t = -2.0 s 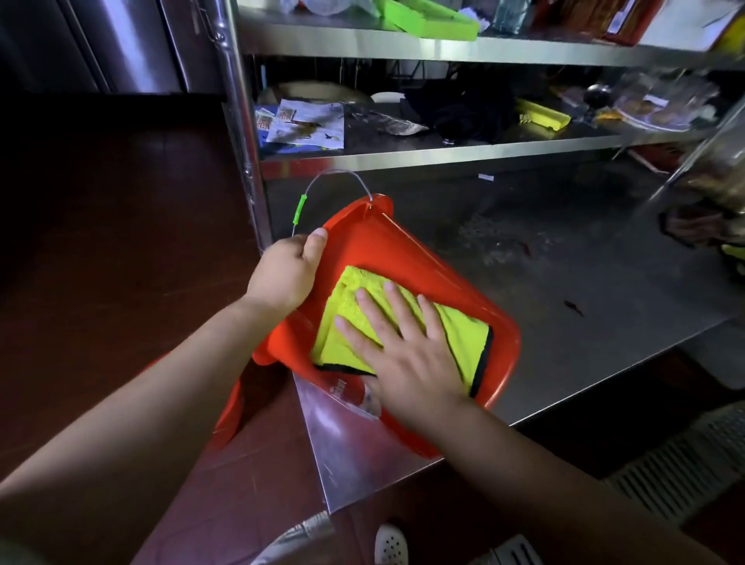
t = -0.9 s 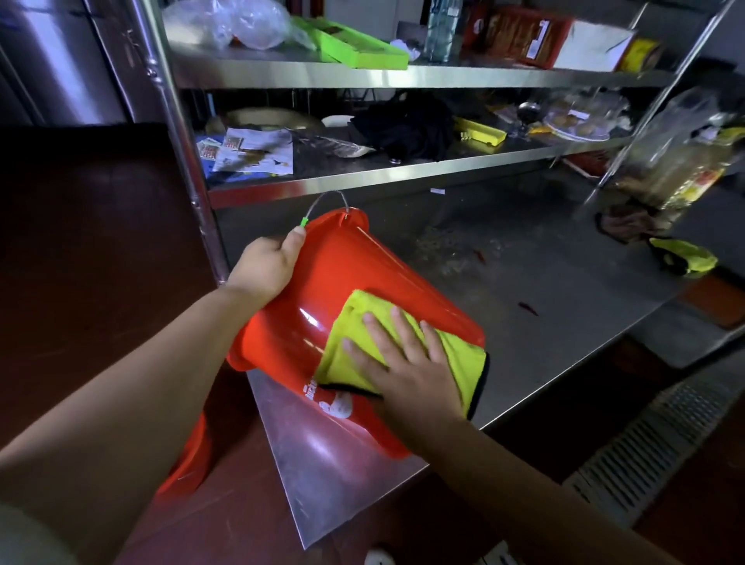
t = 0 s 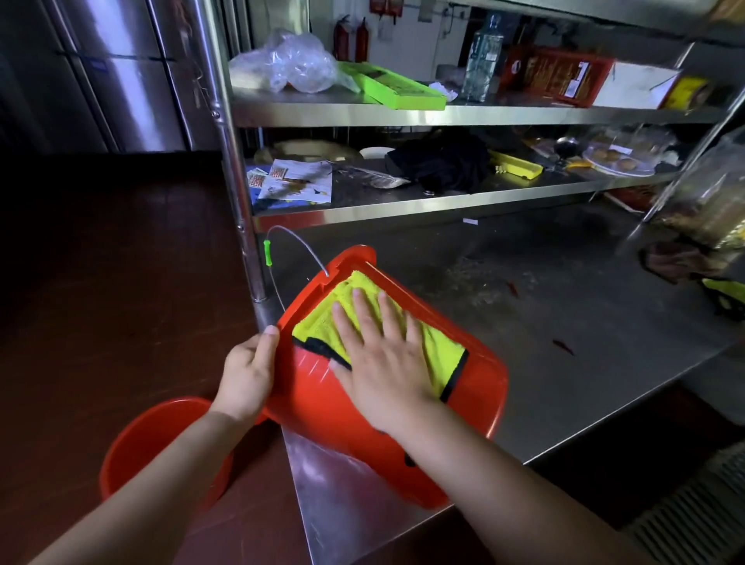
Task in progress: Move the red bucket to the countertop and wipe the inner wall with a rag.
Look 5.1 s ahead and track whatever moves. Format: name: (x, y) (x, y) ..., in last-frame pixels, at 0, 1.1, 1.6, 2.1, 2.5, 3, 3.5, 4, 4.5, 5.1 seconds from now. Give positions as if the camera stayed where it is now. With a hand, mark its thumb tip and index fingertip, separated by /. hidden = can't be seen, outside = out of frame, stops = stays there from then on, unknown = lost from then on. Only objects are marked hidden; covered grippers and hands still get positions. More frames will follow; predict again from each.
red plastic bucket: (382, 370) (359, 412) (364, 401) (377, 389) (372, 391) (380, 370) (388, 379) (378, 373) (360, 391) (348, 385)
yellow rag with dark trim: (378, 335) (355, 385) (381, 327) (377, 374) (422, 335) (429, 396) (476, 367) (384, 330) (450, 375) (342, 340)
left hand: (271, 324)/(264, 365) (276, 299)/(286, 339) (285, 308)/(301, 336) (295, 311)/(316, 334) (294, 313)/(308, 341) (327, 276)/(330, 302) (291, 336)/(279, 370) (276, 342)/(271, 380) (277, 346)/(288, 358) (257, 308)/(284, 328)
right hand: (330, 359)/(339, 300) (310, 447)/(286, 377) (329, 309)/(337, 280) (340, 425)/(321, 358) (395, 312)/(395, 296) (398, 442)/(370, 387) (449, 335)/(449, 316) (345, 319)/(346, 277) (410, 352)/(417, 320) (284, 344)/(288, 300)

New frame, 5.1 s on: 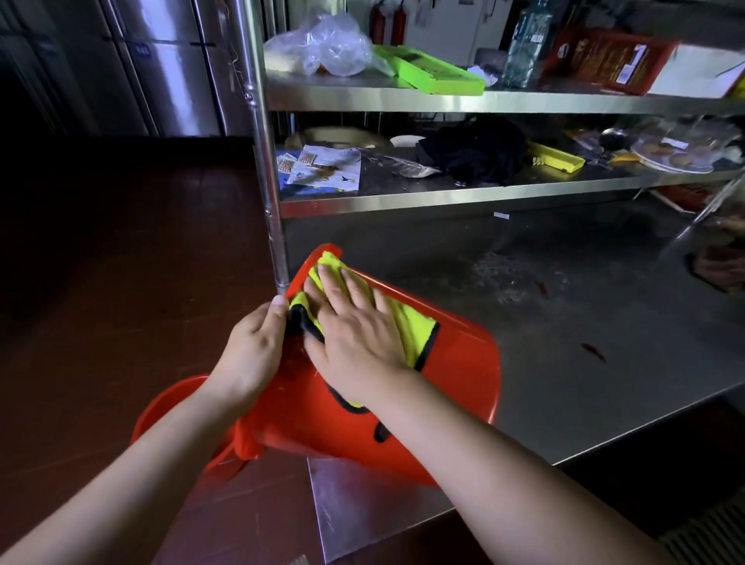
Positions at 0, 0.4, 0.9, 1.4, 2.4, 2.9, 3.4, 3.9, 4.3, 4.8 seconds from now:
red plastic bucket: (367, 375) (367, 373) (367, 381) (365, 382) (380, 360) (376, 354) (358, 332) (375, 312) (380, 316) (382, 310)
yellow rag with dark trim: (363, 330) (448, 345) (404, 349) (405, 323) (550, 291) (464, 372) (423, 379) (447, 336) (436, 357) (431, 360)
left hand: (280, 292)/(305, 314) (272, 315)/(274, 347) (262, 323)/(250, 359) (254, 331)/(241, 369) (382, 308)/(333, 300) (328, 384)/(304, 336) (356, 415)/(317, 397) (304, 326)/(295, 307) (309, 306)/(306, 335) (345, 340)/(332, 366)
right hand: (305, 330)/(311, 286) (419, 308)/(420, 303) (353, 335)/(369, 289) (373, 289)/(381, 284) (562, 268)/(542, 260) (413, 407)/(461, 376) (351, 413)/(399, 384) (397, 364)/(427, 336) (380, 390)/(412, 353) (369, 391)/(403, 359)

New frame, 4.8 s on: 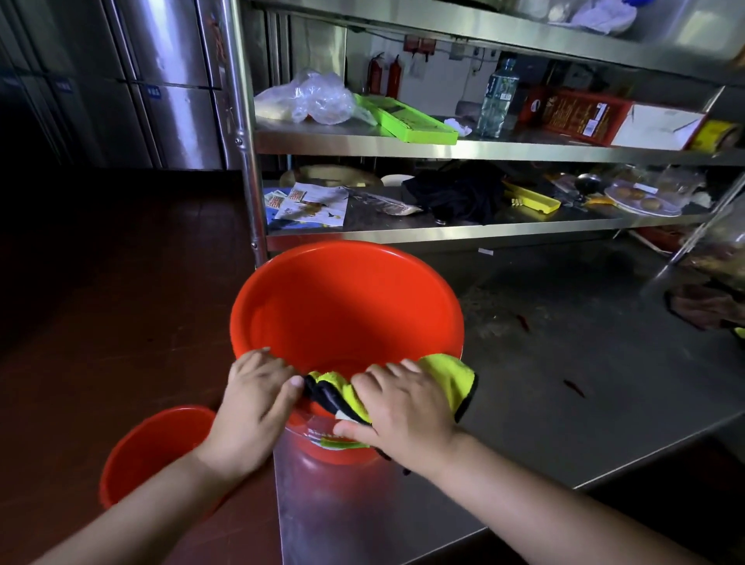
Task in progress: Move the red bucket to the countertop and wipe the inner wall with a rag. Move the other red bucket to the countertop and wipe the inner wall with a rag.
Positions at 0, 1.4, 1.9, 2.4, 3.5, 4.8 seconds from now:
red plastic bucket: (347, 344) (286, 361) (67, 534) outside outside outside
red plastic bucket: (157, 457) (157, 457) (157, 457) (157, 457) (148, 463) (51, 358)
yellow rag with dark trim: (393, 394) (391, 357) (263, 373) (100, 489) (166, 504) (103, 422)
left hand: (306, 372)/(296, 399) (166, 416)/(139, 359) unknown
right hand: (330, 424)/(367, 392) (387, 363)/(371, 351) (283, 379)/(247, 351) (89, 489)/(97, 472) (145, 532)/(151, 509) (74, 429)/(76, 438)

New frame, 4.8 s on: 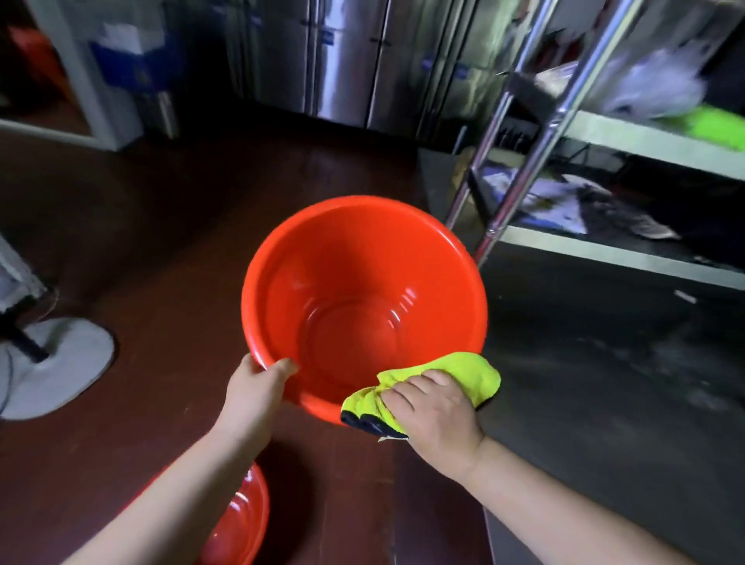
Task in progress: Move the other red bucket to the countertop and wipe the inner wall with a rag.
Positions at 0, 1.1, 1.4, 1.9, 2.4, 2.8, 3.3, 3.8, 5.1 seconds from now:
red plastic bucket: (364, 309) (557, 412) (557, 416) (609, 423) (628, 447) (637, 447) (591, 421) (602, 434) (609, 416)
yellow rag with dark trim: (419, 394) outside (587, 557) (555, 432) (547, 458) (542, 476) (549, 420) (504, 472) (532, 447)
left hand: (294, 364)/(287, 358) (617, 492)/(614, 446) (554, 472)/(540, 455) (510, 424)/(509, 403) (497, 477)/(494, 451) (506, 444)/(497, 442) (472, 434)/(470, 411) (471, 441)/(480, 421) (488, 436)/(482, 429)
right hand: (396, 392)/(389, 398) (645, 537)/(652, 534) (556, 526)/(556, 481) (520, 409)/(540, 387) (513, 426)/(535, 406) (513, 451)/(530, 430) (517, 398)/(533, 382) (480, 458)/(498, 420) (504, 430)/(518, 405)

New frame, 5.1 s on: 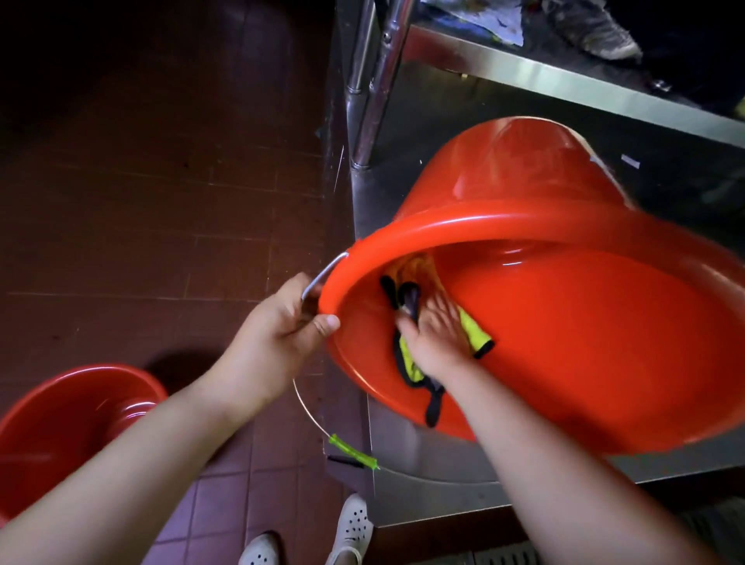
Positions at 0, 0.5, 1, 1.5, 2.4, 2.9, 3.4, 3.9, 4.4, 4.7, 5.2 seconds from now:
red plastic bucket: (530, 291) (507, 285) (535, 304) (507, 301) (504, 292) (508, 311) (499, 305) (493, 323) (498, 322) (495, 320) (506, 335)
yellow rag with dark trim: (431, 328) (434, 306) (418, 343) (437, 311) (441, 302) (364, 372) (443, 305) (365, 380) (440, 319) (429, 317) (403, 359)
left hand: (338, 319)/(331, 310) (313, 336)/(317, 326) (337, 324)/(342, 307) (295, 341)/(297, 320) (296, 298)/(294, 260) (306, 354)/(306, 340) (300, 307)/(284, 262) (311, 349)/(288, 326) (307, 337)/(307, 263) (314, 372)/(301, 350) (316, 340)/(308, 320)
right hand: (398, 313)/(420, 284) (396, 286)/(419, 258) (383, 326)/(409, 294) (396, 290)/(421, 265) (404, 280)/(428, 247) (320, 362)/(360, 304) (406, 286)/(427, 260) (322, 389)/(348, 321) (402, 291)/(420, 287) (387, 294)/(414, 267) (367, 340)/(392, 302)

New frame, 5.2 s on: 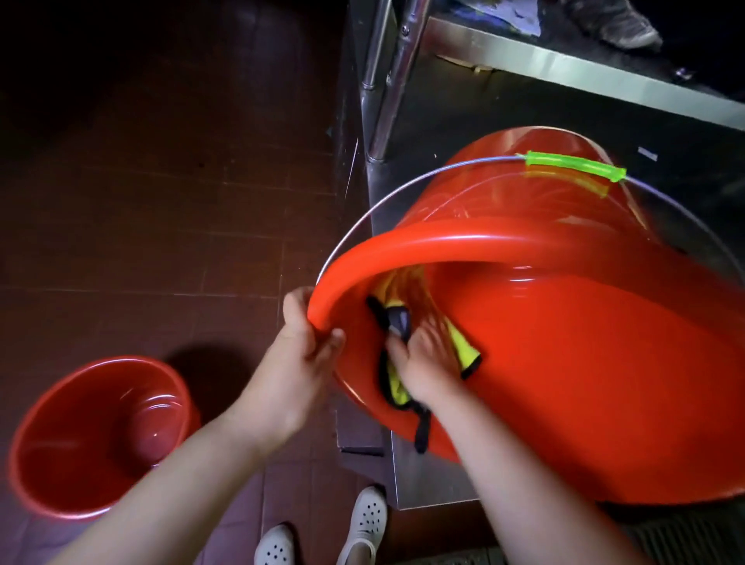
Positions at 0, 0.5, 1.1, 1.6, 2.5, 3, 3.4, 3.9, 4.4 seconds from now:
red plastic bucket: (530, 317) (513, 308) (532, 308) (518, 304) (499, 289) (514, 295) (500, 278) (499, 281) (492, 267)
yellow rag with dark trim: (421, 347) (442, 301) (438, 324) (420, 328) (437, 303) (415, 341) (444, 294) (378, 360) (436, 284)
left hand: (342, 324)/(334, 303) (319, 367)/(317, 350) (329, 345)/(312, 346) (323, 367)/(311, 350) (318, 367)/(313, 349) (320, 336)/(306, 315) (316, 349)/(309, 326) (307, 348)/(298, 328) (313, 344)/(312, 308)
right hand: (387, 328)/(410, 291) (402, 283)/(428, 256) (403, 300)/(427, 269) (378, 311)/(406, 275) (392, 284)/(420, 253) (374, 326)/(404, 280) (400, 274)/(429, 247) (338, 348)/(366, 291) (399, 270)/(418, 231)

